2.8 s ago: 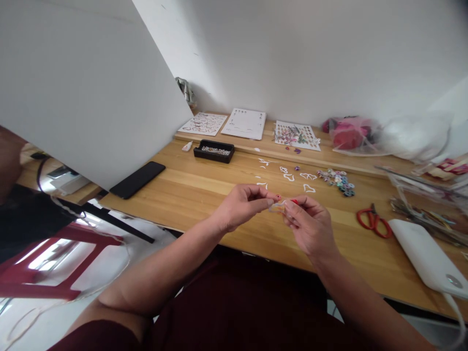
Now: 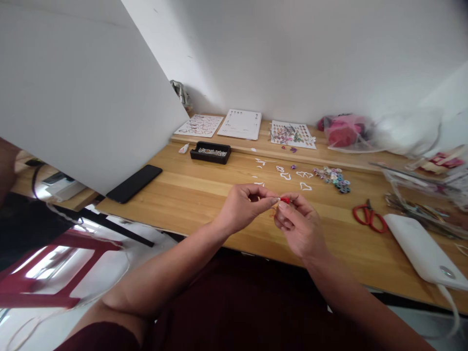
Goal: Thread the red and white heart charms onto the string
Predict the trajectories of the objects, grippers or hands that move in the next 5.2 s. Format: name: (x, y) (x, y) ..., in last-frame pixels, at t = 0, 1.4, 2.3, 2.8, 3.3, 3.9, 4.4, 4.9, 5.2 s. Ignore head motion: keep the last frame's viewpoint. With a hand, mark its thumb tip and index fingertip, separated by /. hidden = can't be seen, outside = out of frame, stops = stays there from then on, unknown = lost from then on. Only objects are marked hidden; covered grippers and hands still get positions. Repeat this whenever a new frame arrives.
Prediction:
red and white thread-wrapped heart charm: (284, 200) (275, 195) (277, 192) (288, 216) (277, 203) (277, 195) (289, 207) (283, 211) (287, 204)
left hand: (280, 199)/(275, 200) (272, 192)/(265, 195) (273, 190)/(266, 193) (283, 212)/(278, 212) (275, 200)/(270, 203) (274, 194)/(268, 197) (284, 205)/(278, 206) (278, 208)/(275, 210) (282, 200)/(275, 201)
right hand: (280, 203)/(284, 201) (273, 210)/(278, 217) (273, 213)/(278, 221) (282, 195)/(286, 201) (280, 210)/(284, 217) (276, 213)/(283, 221) (279, 198)/(285, 204) (283, 202)/(285, 208) (279, 202)/(284, 207)

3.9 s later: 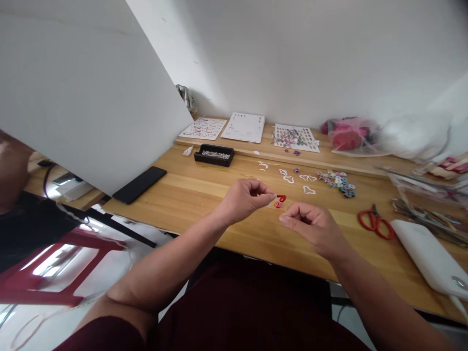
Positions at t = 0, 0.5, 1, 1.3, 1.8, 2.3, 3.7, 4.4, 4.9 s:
red and white thread-wrapped heart charm: (281, 198) (293, 211) (287, 215) (291, 207) (287, 215) (284, 200) (299, 153) (290, 129) (291, 136)
left hand: (278, 197)/(272, 200) (288, 208)/(281, 209) (282, 212)/(279, 213) (285, 204)/(279, 204) (282, 212)/(278, 212) (280, 199)/(273, 199) (293, 149)/(287, 152) (285, 130)/(280, 134) (288, 132)/(282, 136)
right hand: (280, 217)/(286, 225) (283, 201)/(288, 207) (287, 205)/(289, 211) (283, 206)/(288, 211) (287, 201)/(291, 207) (277, 213)/(282, 220) (296, 144)/(297, 151) (294, 133)/(291, 138) (288, 126)/(289, 133)

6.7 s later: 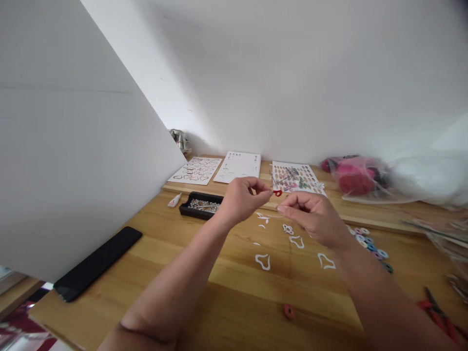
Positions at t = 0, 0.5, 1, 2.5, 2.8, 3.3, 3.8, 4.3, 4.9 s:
red and white thread-wrapped heart charm: (277, 193) (295, 221) (276, 190) (277, 212) (286, 213) (273, 194) (280, 224) (290, 203) (284, 194)
left hand: (272, 193)/(269, 196) (289, 218)/(284, 218) (273, 190)/(268, 192) (270, 209)/(274, 213) (279, 211)/(277, 211) (267, 195)/(268, 197) (271, 219)/(277, 221) (283, 203)/(279, 202) (279, 192)/(277, 195)
right hand: (278, 206)/(285, 214) (289, 201)/(293, 206) (274, 205)/(281, 214) (277, 207)/(281, 213) (283, 204)/(286, 206) (273, 207)/(278, 214) (280, 206)/(284, 211) (286, 203)/(288, 204) (281, 202)/(288, 208)

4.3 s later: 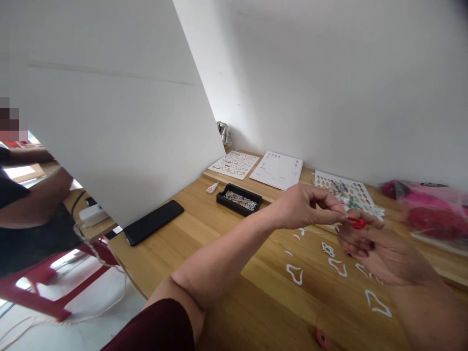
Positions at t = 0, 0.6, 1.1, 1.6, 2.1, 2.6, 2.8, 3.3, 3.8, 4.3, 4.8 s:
red and white thread-wrapped heart charm: (356, 222) (347, 210) (351, 214) (345, 212) (348, 218) (335, 208) (338, 209) (339, 210) (338, 212) (336, 212) (334, 203)
left hand: (350, 220)/(342, 218) (344, 207)/(338, 209) (350, 213)/(341, 210) (340, 208)/(331, 208) (339, 212)/(335, 214) (325, 203)/(327, 206) (325, 204)/(330, 209) (331, 208)/(333, 212) (329, 209)/(332, 214) (327, 206)/(329, 210) (323, 198)/(325, 202)
right hand: (347, 221)/(347, 222) (340, 219)/(346, 227) (338, 219)/(341, 226) (342, 222)/(344, 227) (331, 223)/(332, 227) (335, 224)/(331, 205) (345, 219)/(342, 201) (340, 213)/(339, 213) (339, 212)/(343, 220) (338, 210)/(339, 207) (340, 211)/(335, 206)

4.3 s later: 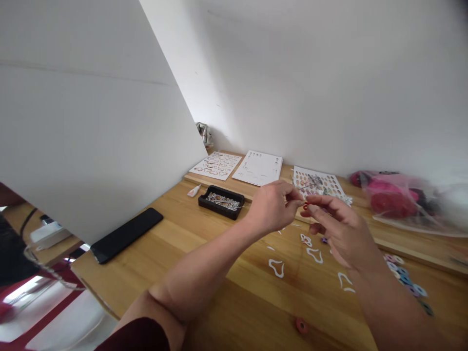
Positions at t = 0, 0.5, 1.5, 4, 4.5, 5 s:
red and white thread-wrapped heart charm: (306, 206) (304, 197) (293, 181) (313, 196) stops
left hand: (299, 201)/(300, 204) (295, 194)/(297, 197) (285, 181)/(285, 183) (301, 194)/(300, 194) (301, 194)/(301, 194) (303, 190)/(303, 193)
right hand: (306, 204)/(309, 201) (308, 205)/(306, 200) (320, 221)/(320, 218) unknown

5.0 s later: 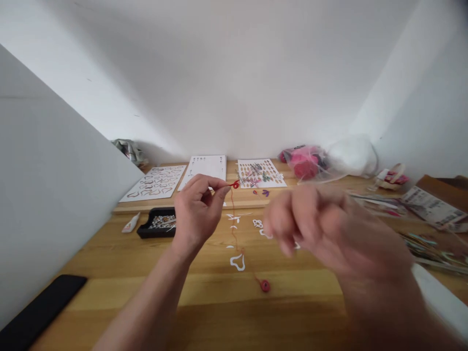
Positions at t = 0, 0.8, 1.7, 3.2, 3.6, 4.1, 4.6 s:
red and white thread-wrapped heart charm: (235, 185) (241, 190) (237, 188) (247, 201) stops
left hand: (225, 186)/(227, 189) (230, 191)/(235, 193) (229, 189)/(231, 191) (241, 199)/(238, 202) (233, 193)/(238, 195) (236, 195)/(240, 201) (237, 202)/(238, 205)

